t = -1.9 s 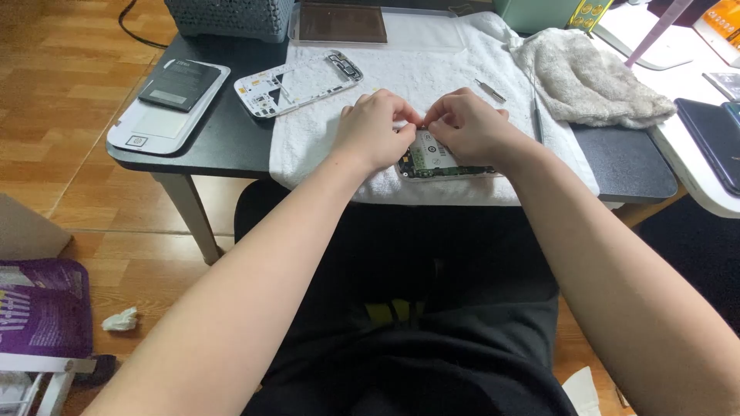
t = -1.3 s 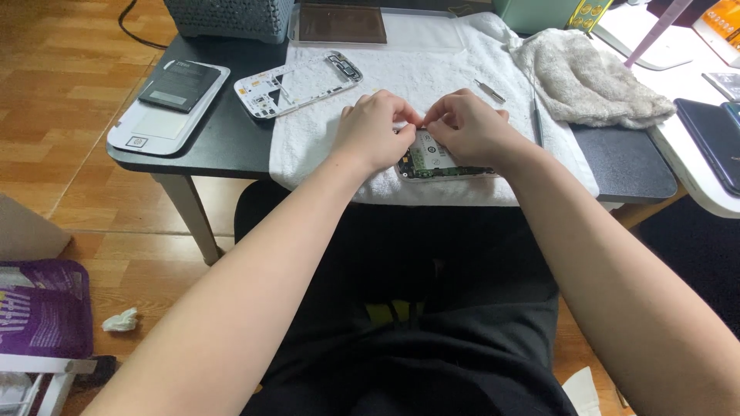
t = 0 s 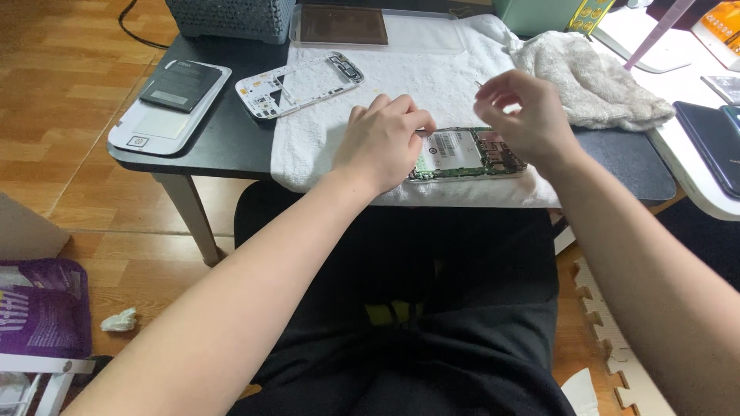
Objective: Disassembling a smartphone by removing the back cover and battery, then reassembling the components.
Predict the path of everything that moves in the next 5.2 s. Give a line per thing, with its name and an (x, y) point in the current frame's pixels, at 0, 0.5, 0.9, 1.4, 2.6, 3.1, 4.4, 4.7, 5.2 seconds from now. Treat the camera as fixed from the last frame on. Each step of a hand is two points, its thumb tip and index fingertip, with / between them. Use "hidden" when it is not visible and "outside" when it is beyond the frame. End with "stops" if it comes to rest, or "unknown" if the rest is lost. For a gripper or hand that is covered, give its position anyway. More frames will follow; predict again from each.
left hand: (414, 131)/(431, 135) (412, 132)/(430, 140) (413, 135)/(440, 140) (413, 137)/(441, 139) (414, 136)/(444, 137) (415, 137)/(444, 135) (424, 137)/(450, 134) (423, 134)/(456, 124) (441, 127)/(454, 130)
right hand: (479, 111)/(479, 101) (457, 129)/(458, 123) (464, 128)/(459, 119) (467, 128)/(464, 118) (473, 130)/(457, 127) (490, 130)/(476, 114) (465, 157)/(470, 129) (466, 157)/(474, 126) (473, 128)/(472, 128)

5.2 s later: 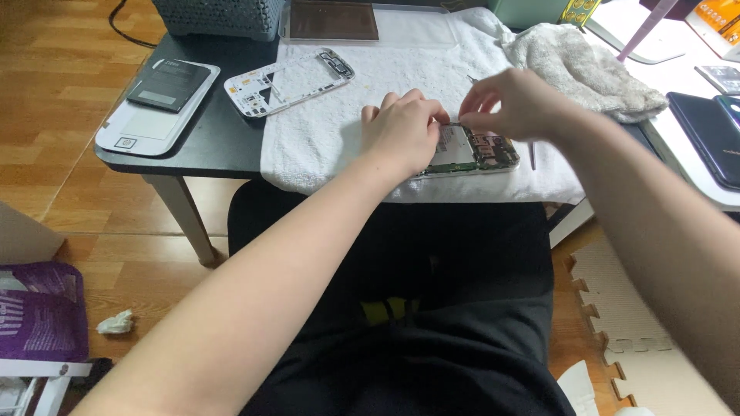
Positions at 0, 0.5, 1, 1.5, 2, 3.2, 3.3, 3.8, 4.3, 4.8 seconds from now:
right hand: (465, 123)/(465, 123) (456, 120)/(453, 124) (460, 117)/(454, 124) (465, 126)/(455, 127) (464, 127)/(453, 131) (451, 112)/(461, 136) (452, 110)/(458, 131) (451, 112)/(449, 127) stops

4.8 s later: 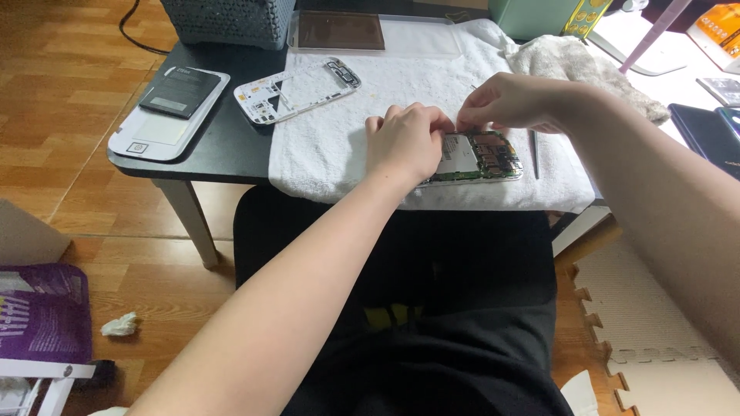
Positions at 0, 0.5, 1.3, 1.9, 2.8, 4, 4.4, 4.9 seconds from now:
right hand: (460, 122)/(457, 135) (456, 128)/(461, 140) (455, 132)/(466, 141) (464, 132)/(466, 139) (481, 124)/(473, 123) (465, 135)/(459, 125) (463, 135)/(457, 130) (456, 133)/(452, 130)

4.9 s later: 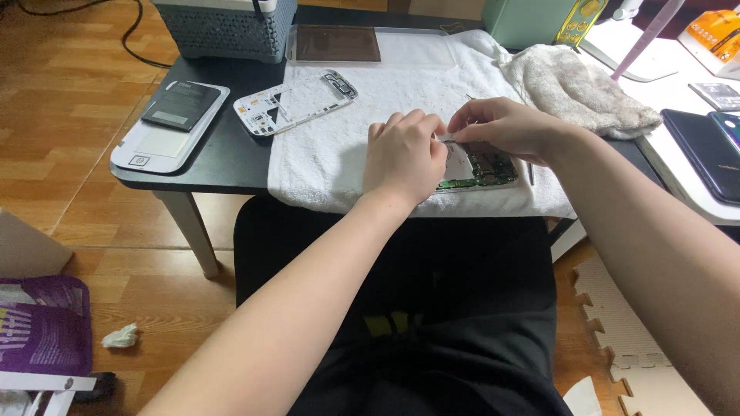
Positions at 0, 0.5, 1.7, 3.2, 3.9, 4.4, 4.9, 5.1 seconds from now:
left hand: (432, 141)/(445, 138) (432, 141)/(441, 138) (433, 144)/(441, 137) (448, 143)/(439, 123) (464, 146)/(448, 126) (465, 149)/(450, 130) (466, 154)/(455, 134) (463, 153)/(452, 136)
right hand: (450, 143)/(446, 140) (448, 141)/(446, 141) (439, 144)/(444, 139) (448, 136)/(443, 126) (442, 140)/(444, 129) (447, 140)/(444, 130) (457, 135)/(445, 123) (455, 136)/(444, 123)

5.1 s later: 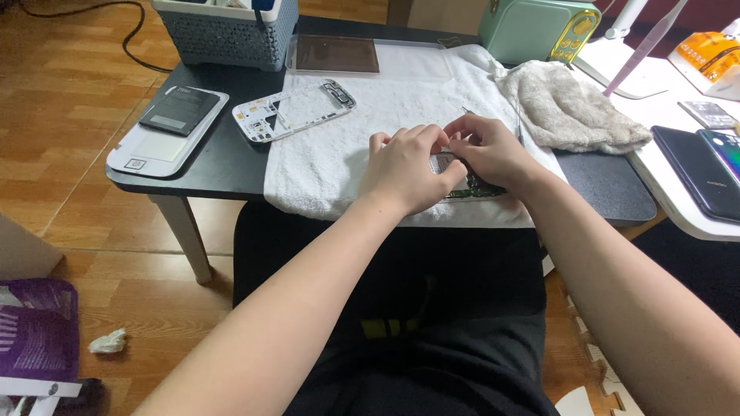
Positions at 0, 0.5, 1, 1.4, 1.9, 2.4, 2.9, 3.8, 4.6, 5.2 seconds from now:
opened smartphone body with exposed green circuit board: (447, 177) (448, 176) (446, 177) (446, 176) (446, 177) (447, 177) (445, 177) (421, 153) stops
left hand: (458, 166)/(448, 148) (449, 158)/(442, 155) (435, 144)/(430, 147) (437, 143)/(428, 146) (422, 143)/(424, 136) (432, 153)/(428, 116) (487, 186)/(440, 158) (427, 198)/(413, 131) (448, 137)/(419, 116) (455, 135)/(416, 121)
right hand: (451, 148)/(440, 136) (448, 148)/(442, 140) (442, 145)/(440, 141) (448, 149)/(441, 143) (453, 147)/(439, 142) (454, 149)/(442, 140) (451, 143)/(442, 131) (452, 117)/(448, 121) (461, 131)/(454, 118) (457, 125)/(452, 116)

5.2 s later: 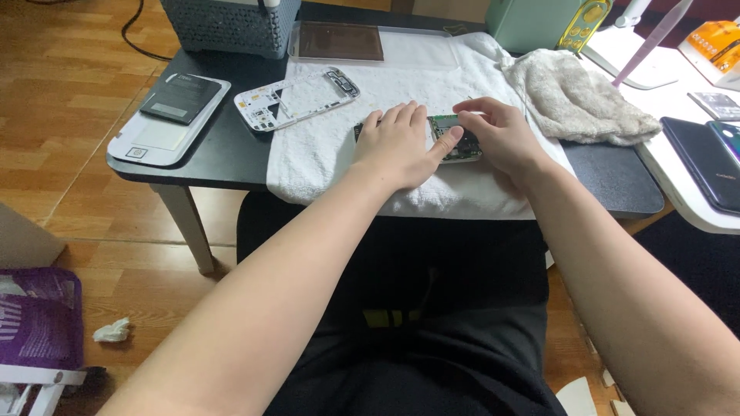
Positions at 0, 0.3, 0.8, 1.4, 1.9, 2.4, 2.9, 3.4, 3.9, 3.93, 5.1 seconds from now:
left hand: (462, 125)/(421, 110) (459, 132)/(421, 105) (459, 131)/(419, 112) (459, 131)/(416, 111) (458, 132)/(419, 95) (459, 127)/(418, 111) (458, 123)/(418, 109) (459, 127)/(419, 107) (455, 125)/(417, 102) stops

